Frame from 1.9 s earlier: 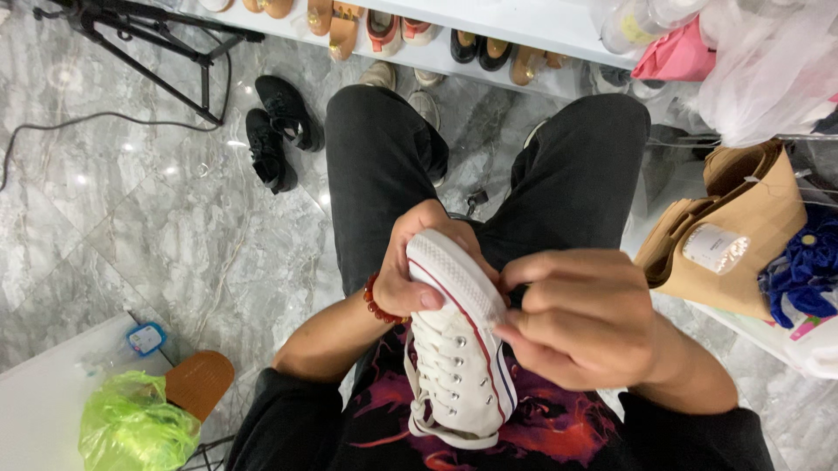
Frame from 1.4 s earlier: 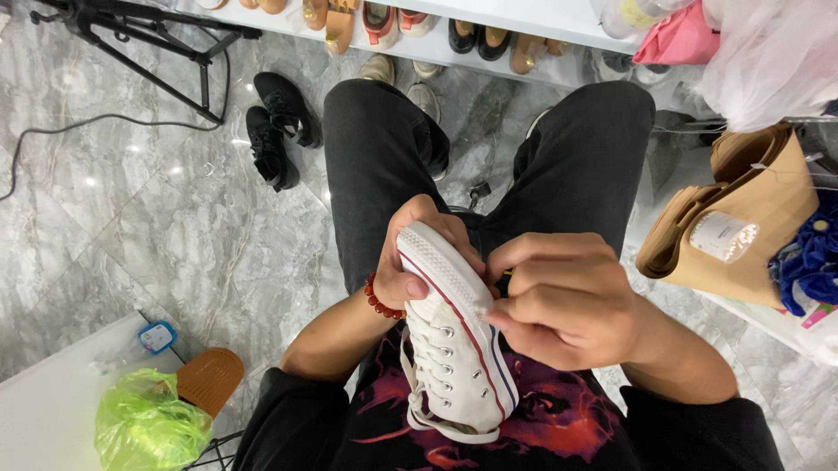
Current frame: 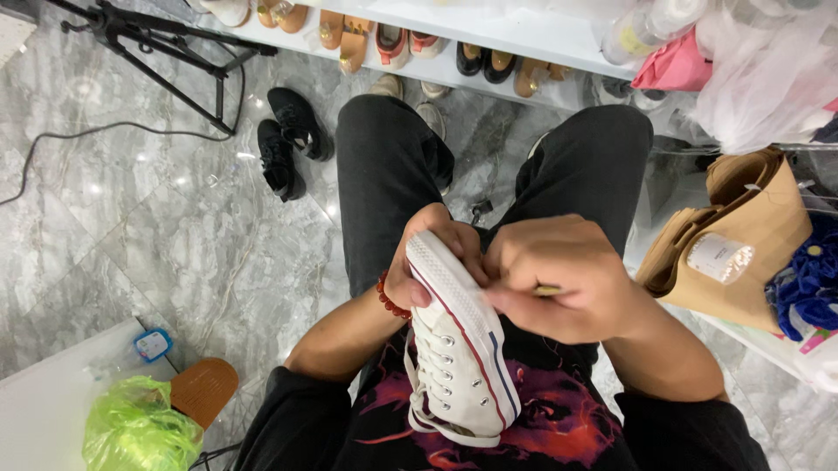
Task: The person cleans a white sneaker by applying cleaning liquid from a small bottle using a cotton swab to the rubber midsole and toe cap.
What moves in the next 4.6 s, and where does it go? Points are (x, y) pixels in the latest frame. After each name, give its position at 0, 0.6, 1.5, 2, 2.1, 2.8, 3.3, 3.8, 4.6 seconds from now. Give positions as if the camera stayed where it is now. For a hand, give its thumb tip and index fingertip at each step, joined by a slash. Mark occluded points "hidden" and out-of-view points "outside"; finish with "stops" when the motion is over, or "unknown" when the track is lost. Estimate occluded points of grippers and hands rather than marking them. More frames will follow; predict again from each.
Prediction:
white canvas sneaker: (461, 340) (460, 331) (458, 328) (410, 249) (397, 228) (436, 177) (463, 145) (455, 153) (482, 202)
cotton swab: (526, 290) (513, 302) (529, 293) (558, 235) (554, 229) (535, 201) (622, 216) (640, 203) (608, 141)
left hand: (425, 300)/(453, 249) (421, 277)/(448, 237) (413, 263)/(443, 230) (328, 166)/(364, 136) (309, 139)/(360, 118) (364, 124)/(403, 121) (332, 172)/(361, 122) (369, 239)/(309, 165) (477, 256)/(423, 112)
right hand: (486, 294)/(531, 296) (491, 307)/(525, 306) (494, 303)/(526, 301) (542, 230)/(543, 236) (541, 222)/(536, 223) (448, 240)/(500, 159) (522, 216)/(621, 131) (605, 203)/(628, 113) (540, 179)/(538, 104)

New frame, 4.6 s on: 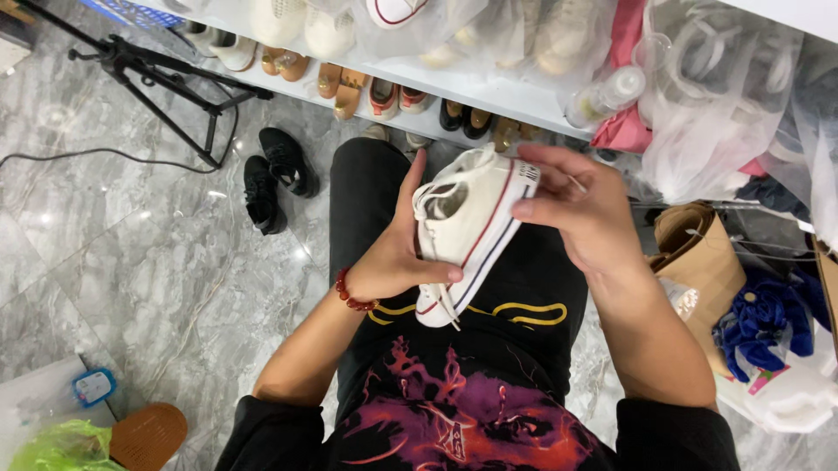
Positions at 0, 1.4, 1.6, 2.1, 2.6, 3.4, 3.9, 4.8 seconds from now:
white canvas sneaker: (471, 229) (399, 248) (394, 248) (418, 254) (417, 258) (399, 244) (400, 249) (398, 263)
cotton swab: (576, 183) (652, 84) (652, 73) (649, 79) (646, 83) hidden hidden (668, 102)
left hand: (466, 276)/(423, 150) (394, 253)/(384, 222) (398, 255)/(382, 224) (429, 280)/(395, 232) (423, 305)/(392, 239) (416, 278)/(375, 226) (416, 279)/(377, 231) (396, 274)/(379, 227)
right hand: (521, 211)/(519, 151) (659, 88)/(658, 80) (663, 79)/(667, 72) (678, 74)/(675, 77) (661, 94)/(655, 88) (641, 93)/(642, 95) (648, 93)/(650, 93) (667, 107)/(669, 107)

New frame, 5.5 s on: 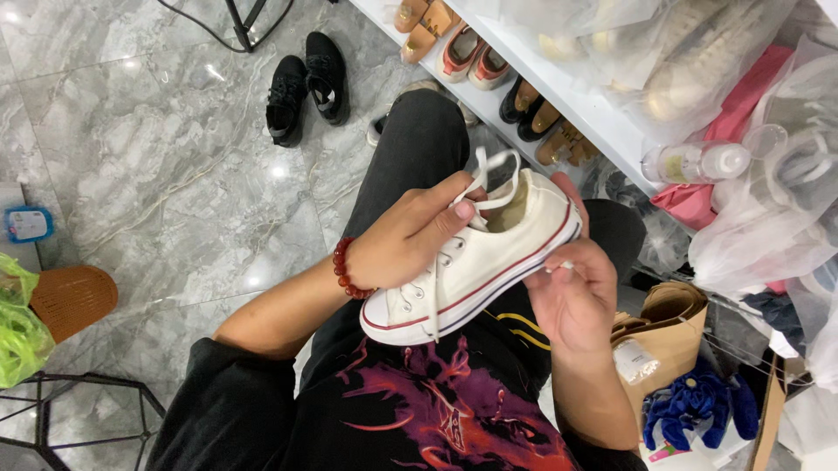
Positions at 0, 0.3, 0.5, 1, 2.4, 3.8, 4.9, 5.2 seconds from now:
white canvas sneaker: (478, 259) (519, 239) (545, 234) (578, 247) (687, 230) (523, 60) (521, 188) (497, 220)
cotton swab: (555, 268) (588, 276) (580, 284) (567, 317) (804, 309) hidden (608, 198) (563, 203)
left hand: (470, 204)/(485, 204) (451, 181)/(454, 156) (464, 208)/(466, 173) (543, 289)/(553, 273) (562, 251)/(623, 154) (461, 161)/(428, 40) (443, 213)/(446, 131) (486, 237)/(499, 148)
right hand: (569, 268)/(551, 264) (585, 276)/(576, 269) (585, 283)/(577, 277) (573, 316)/(568, 305) (801, 321)/(785, 311) (653, 253)/(656, 255) (613, 206)/(607, 202) (572, 214)/(560, 208)

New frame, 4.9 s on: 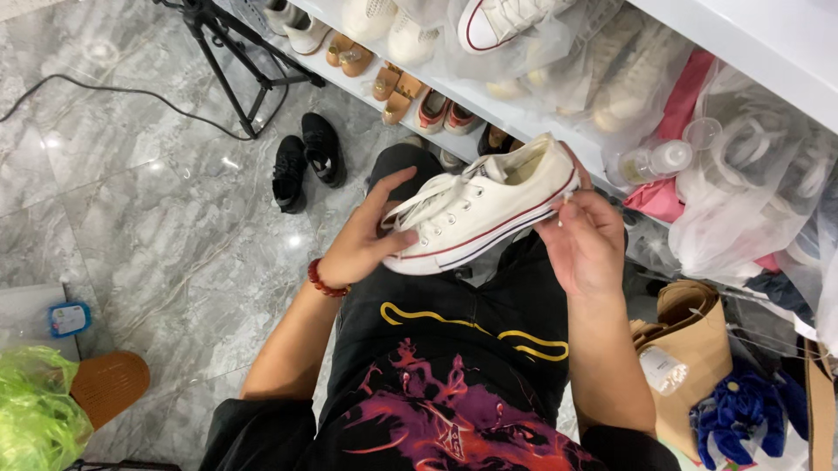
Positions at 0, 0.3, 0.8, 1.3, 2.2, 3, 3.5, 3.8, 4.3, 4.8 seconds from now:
white canvas sneaker: (484, 209) (463, 239) (452, 255) (457, 260) (455, 265) (454, 273) stops
cotton swab: (564, 207) (523, 216) (532, 260) (531, 276) (510, 274) (495, 284) (504, 274) (496, 283) (514, 278) (506, 269)
left hand: (417, 241)/(413, 171) (454, 255)/(447, 175) (450, 239)/(440, 242) (457, 245)/(440, 253) (464, 252)/(426, 256) (465, 248)/(443, 260) (469, 245)/(445, 261) (469, 245)/(450, 259) (463, 247)/(430, 266) (469, 251)/(432, 268)
right hand: (571, 213)/(564, 210) (533, 225)/(521, 221) (537, 260)/(539, 261) (513, 268)/(526, 265) (503, 266)/(516, 266) (499, 276)/(506, 279) (500, 268)/(510, 270) (498, 280)/(508, 283) (513, 269)/(525, 270) (510, 260)/(520, 261)

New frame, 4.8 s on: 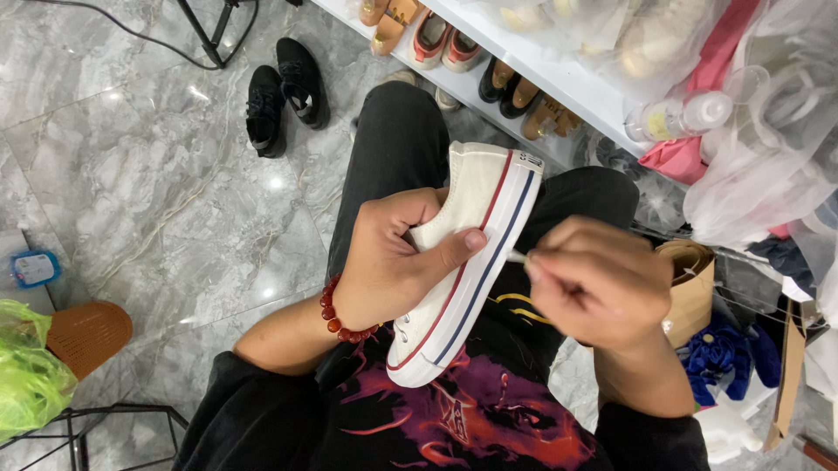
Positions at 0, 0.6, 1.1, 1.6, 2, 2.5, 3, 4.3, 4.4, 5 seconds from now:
cotton swab: (524, 259) (507, 282) (501, 294) (523, 281) (523, 273) (533, 272) (515, 284) (516, 285) (527, 267) (504, 292)
left hand: (480, 236)/(436, 252) (480, 238)/(449, 254) (475, 239)/(446, 257) (476, 240)/(443, 257) (484, 245)/(463, 256) (477, 244)/(449, 258) (481, 244)/(447, 260) (481, 244)/(440, 261) (480, 242)/(444, 261) (491, 240)/(438, 257)
right hand: (529, 248)/(541, 252) (511, 276)/(521, 281) (499, 293)/(507, 297) (527, 271)/(541, 273) (528, 263)/(540, 264) (536, 265)/(547, 264) (519, 277)/(533, 285) (521, 272)/(541, 288) (532, 260)/(550, 268) (507, 288)/(521, 289)

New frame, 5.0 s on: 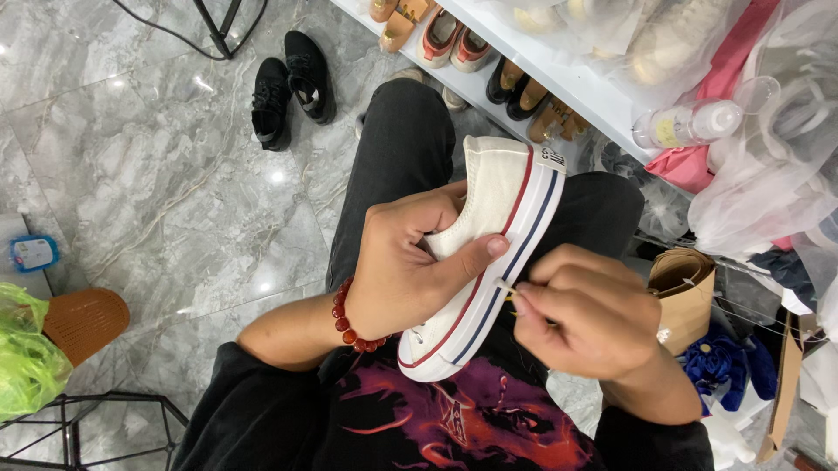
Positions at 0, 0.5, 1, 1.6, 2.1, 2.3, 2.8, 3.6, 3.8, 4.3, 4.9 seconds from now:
white canvas sneaker: (487, 255) (483, 256) (480, 254) (477, 254) (475, 260) (479, 258) (483, 257) (499, 212) (515, 205) (546, 238) (565, 251)
cotton swab: (511, 290) (491, 307) (489, 300) (487, 293) (505, 287) (500, 291) (509, 282) (579, 206) (586, 183) (558, 174) hidden
left hand: (500, 238)/(446, 253) (496, 234)/(445, 249) (494, 227)/(464, 241) (495, 229)/(460, 240) (492, 229)/(461, 240) (493, 229)/(468, 240) (467, 215)/(472, 231) (480, 191)/(481, 191) (497, 205)/(496, 198) (546, 296)/(541, 272) (549, 330)/(553, 284)
right hand: (514, 286)/(528, 287) (497, 312)/(512, 316) (503, 312)/(501, 303) (502, 305)/(506, 301) (509, 283)/(520, 290) (499, 292)/(513, 299) (509, 283)/(521, 282) (576, 235)/(605, 191) (555, 244)/(565, 200) (546, 283)/(532, 194) (584, 238)/(534, 194)

